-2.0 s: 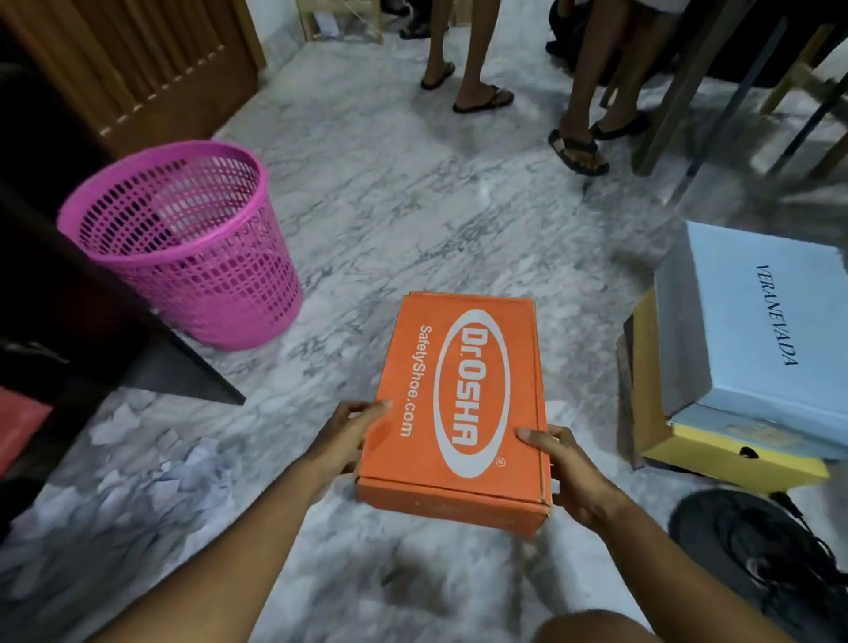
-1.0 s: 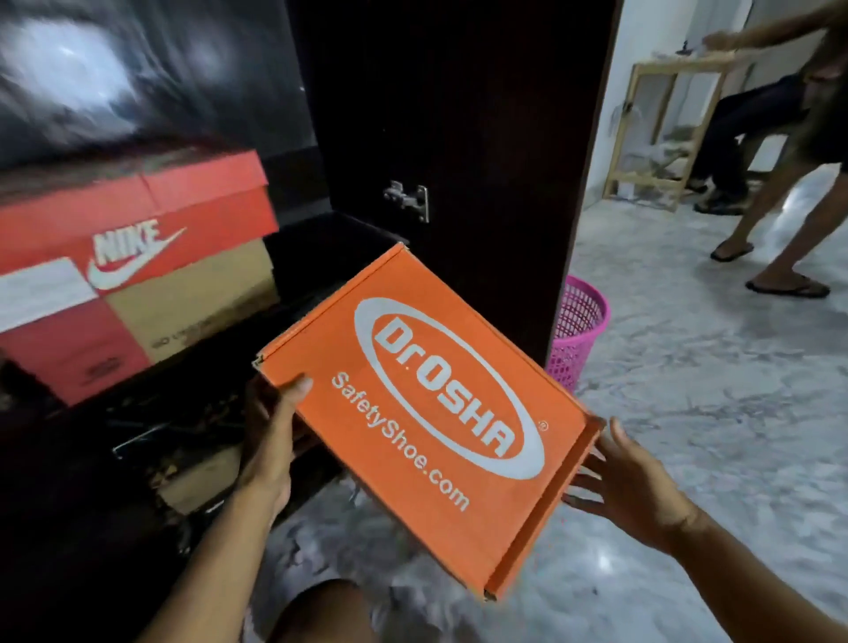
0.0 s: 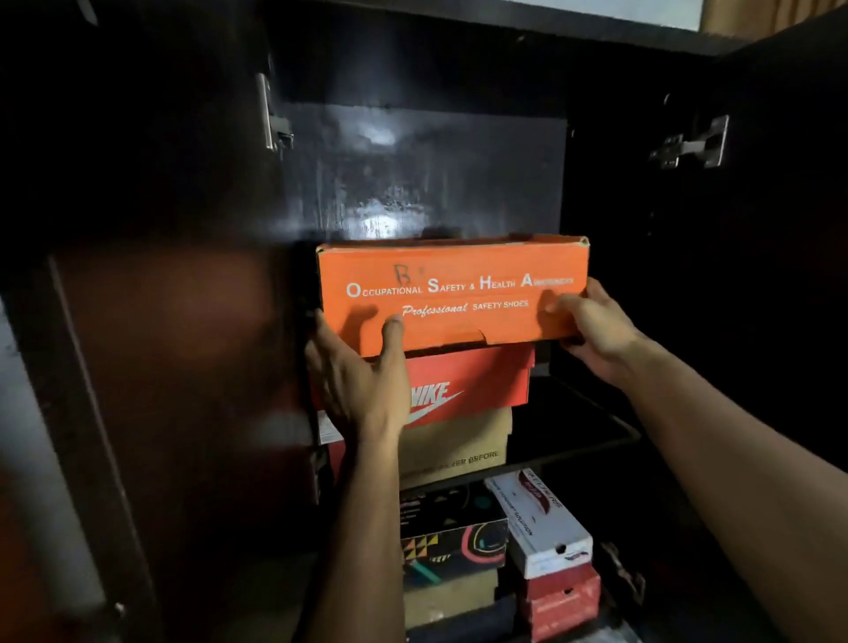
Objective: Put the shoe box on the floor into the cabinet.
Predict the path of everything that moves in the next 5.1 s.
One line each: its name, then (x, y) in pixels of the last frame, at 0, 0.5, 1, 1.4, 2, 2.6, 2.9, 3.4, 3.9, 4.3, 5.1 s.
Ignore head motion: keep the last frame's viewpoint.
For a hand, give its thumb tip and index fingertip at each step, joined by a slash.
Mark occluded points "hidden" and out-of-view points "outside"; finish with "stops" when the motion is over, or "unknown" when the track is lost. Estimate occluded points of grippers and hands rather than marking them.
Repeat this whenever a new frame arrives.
orange Dr.OSHA shoe box: (453, 292) (424, 305) (410, 306) stops
light blue Veranevada shoe box: hidden hidden hidden hidden hidden hidden hidden outside (671, 542) (603, 450) (570, 406)
left hand: (392, 314)/(313, 306) (403, 341)/(313, 337) (618, 419)/(590, 390) outside unknown
right hand: (547, 304)/(551, 278) (503, 336)/(519, 308) (654, 427)/(661, 396) outside unknown

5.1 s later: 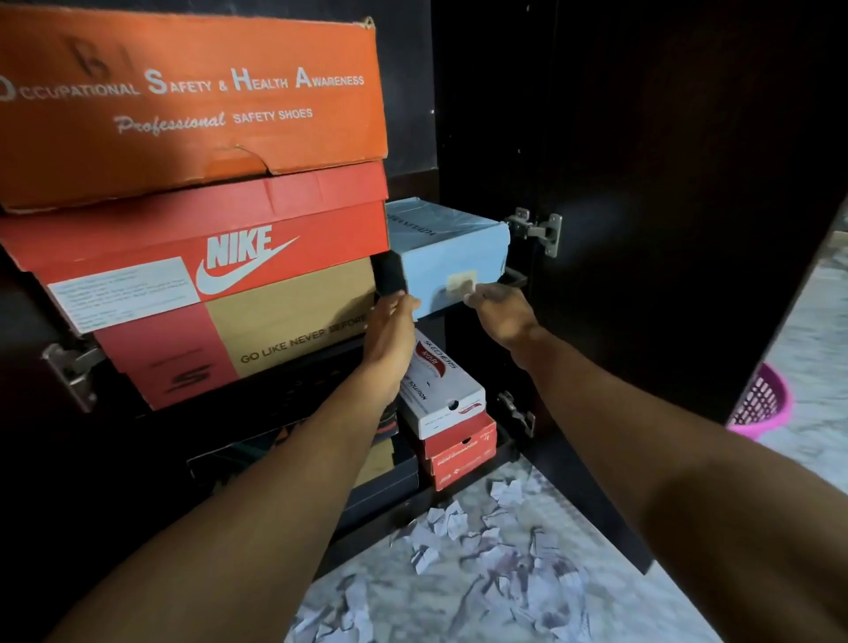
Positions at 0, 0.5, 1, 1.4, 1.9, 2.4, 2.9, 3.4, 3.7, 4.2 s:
light blue Veranevada shoe box: (444, 252) (426, 239) stops
yellow Lace Lynelle shoe box: hidden hidden hidden hidden outside outside (670, 592) (538, 259) (481, 190) (455, 174)
left hand: (418, 295)/(417, 296) (684, 434)/(704, 432) outside unknown
right hand: (466, 295)/(463, 297) (764, 480)/(748, 476) unknown

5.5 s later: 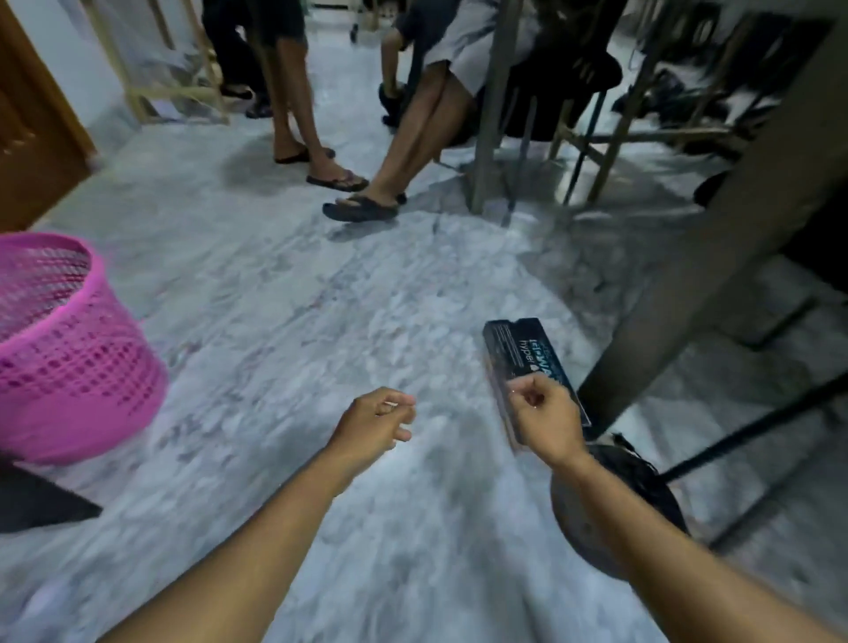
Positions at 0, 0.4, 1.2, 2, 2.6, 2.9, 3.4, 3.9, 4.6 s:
black Skechers shoe box: (530, 371) (532, 377) (442, 418) outside hidden hidden hidden hidden hidden
left hand: (404, 411)/(416, 408) (521, 423)/(497, 416) (404, 473)/(391, 452) unknown
right hand: (512, 400)/(508, 393) (560, 414)/(573, 410) (492, 367)/(509, 375) unknown

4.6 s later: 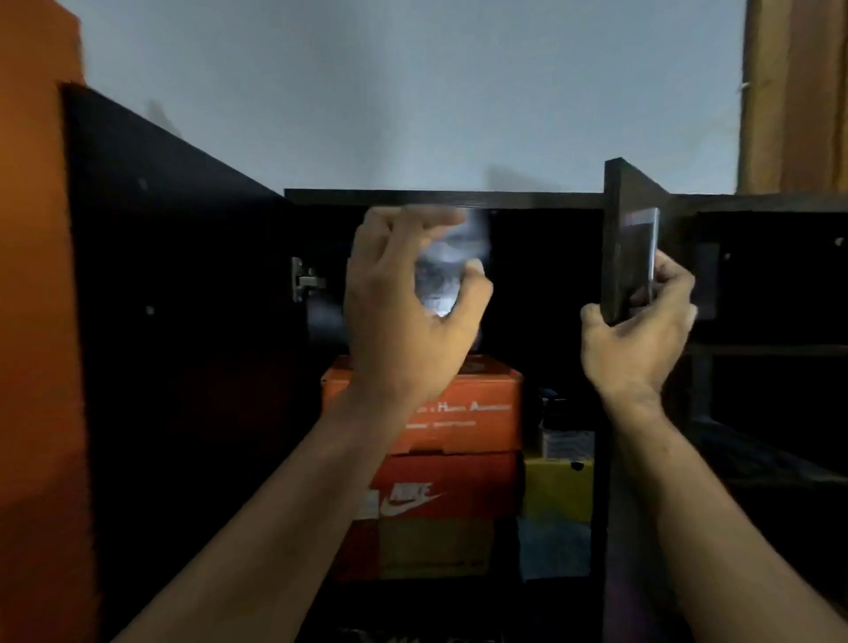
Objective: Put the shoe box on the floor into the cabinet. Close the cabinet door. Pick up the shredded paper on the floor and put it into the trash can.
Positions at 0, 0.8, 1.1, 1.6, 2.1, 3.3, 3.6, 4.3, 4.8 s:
dark right cabinet door: (633, 398) (610, 383) (604, 400) (602, 417) (601, 422) outside stops
dark left cabinet door: (186, 358) (280, 366) (385, 395) (388, 394) (379, 397) outside stops
left hand: (464, 263)/(456, 225) (244, 238)/(273, 199) (428, 275)/(424, 246) (464, 292)/(472, 277) (464, 293)/(469, 288) (397, 642)/(404, 615) outside outside outside
right hand: (589, 309)/(646, 264) (508, 288)/(558, 272) (543, 293)/(540, 292) (528, 303)/(525, 293) (528, 305)/(525, 293) outside outside outside outside

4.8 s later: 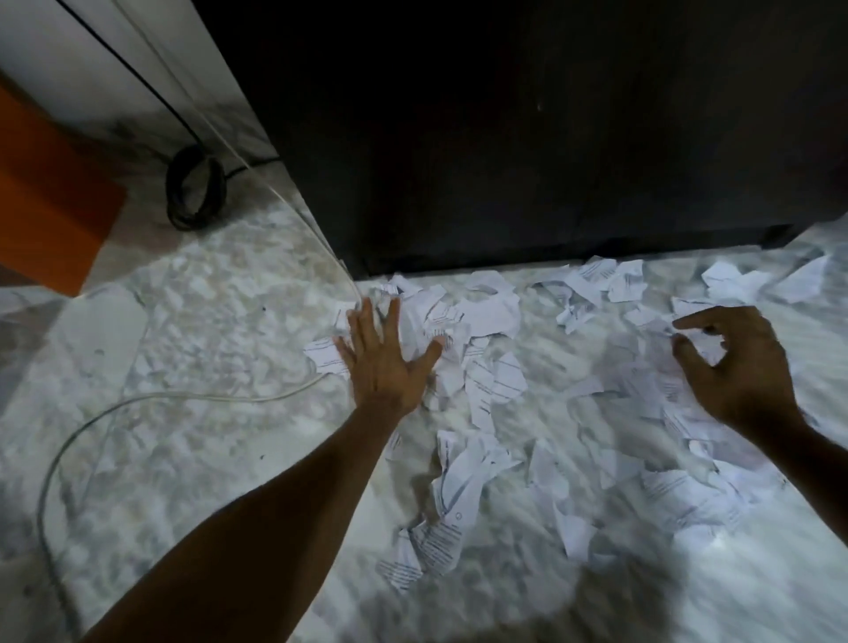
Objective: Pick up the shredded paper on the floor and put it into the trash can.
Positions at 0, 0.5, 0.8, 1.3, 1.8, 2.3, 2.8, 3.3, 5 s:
large bunch of shredded paper: (517, 378) (563, 391) (556, 395) (541, 394) (613, 383) (623, 368) (610, 391) (600, 402) hidden
left hand: (438, 337)/(394, 298) (434, 321)/(384, 288) (458, 348)/(424, 306) (444, 334)/(417, 298) (558, 366)/(533, 312) (540, 318)/(502, 282) (574, 324)/(549, 279) (503, 600)/(464, 485) unknown
right hand: (680, 343)/(682, 331) (689, 343)/(686, 332) (676, 347)/(670, 339) (584, 367)/(593, 321) (711, 276)/(771, 247) (660, 317)/(684, 279) (615, 330)/(635, 285) (625, 550)/(707, 453) unknown

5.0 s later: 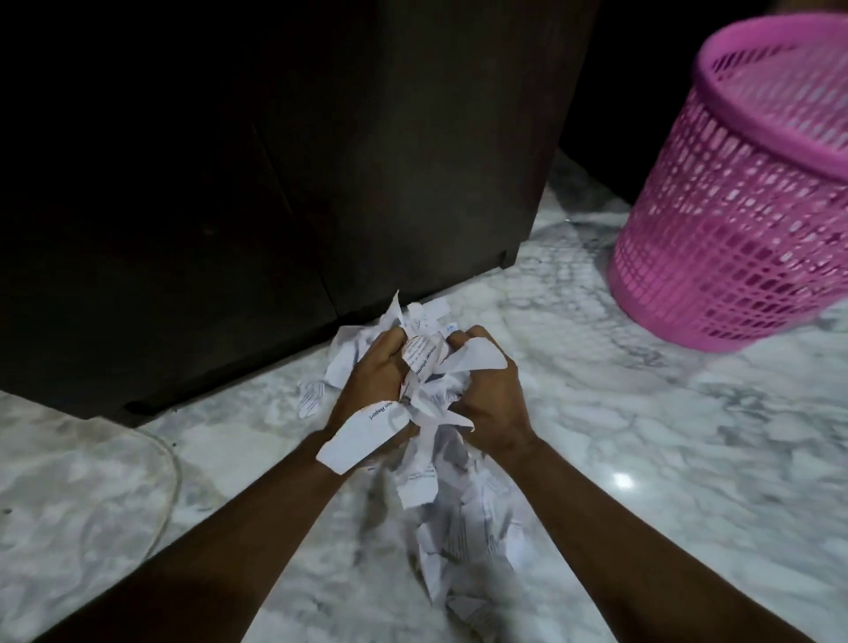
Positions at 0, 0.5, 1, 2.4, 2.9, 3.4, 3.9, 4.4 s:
large bunch of shredded paper: hidden (815, 100) outside hidden hidden hidden hidden hidden
small bunch of shredded paper: (466, 530) (466, 530) (466, 530) (400, 394) (391, 372) (374, 363) (366, 388) (425, 452)

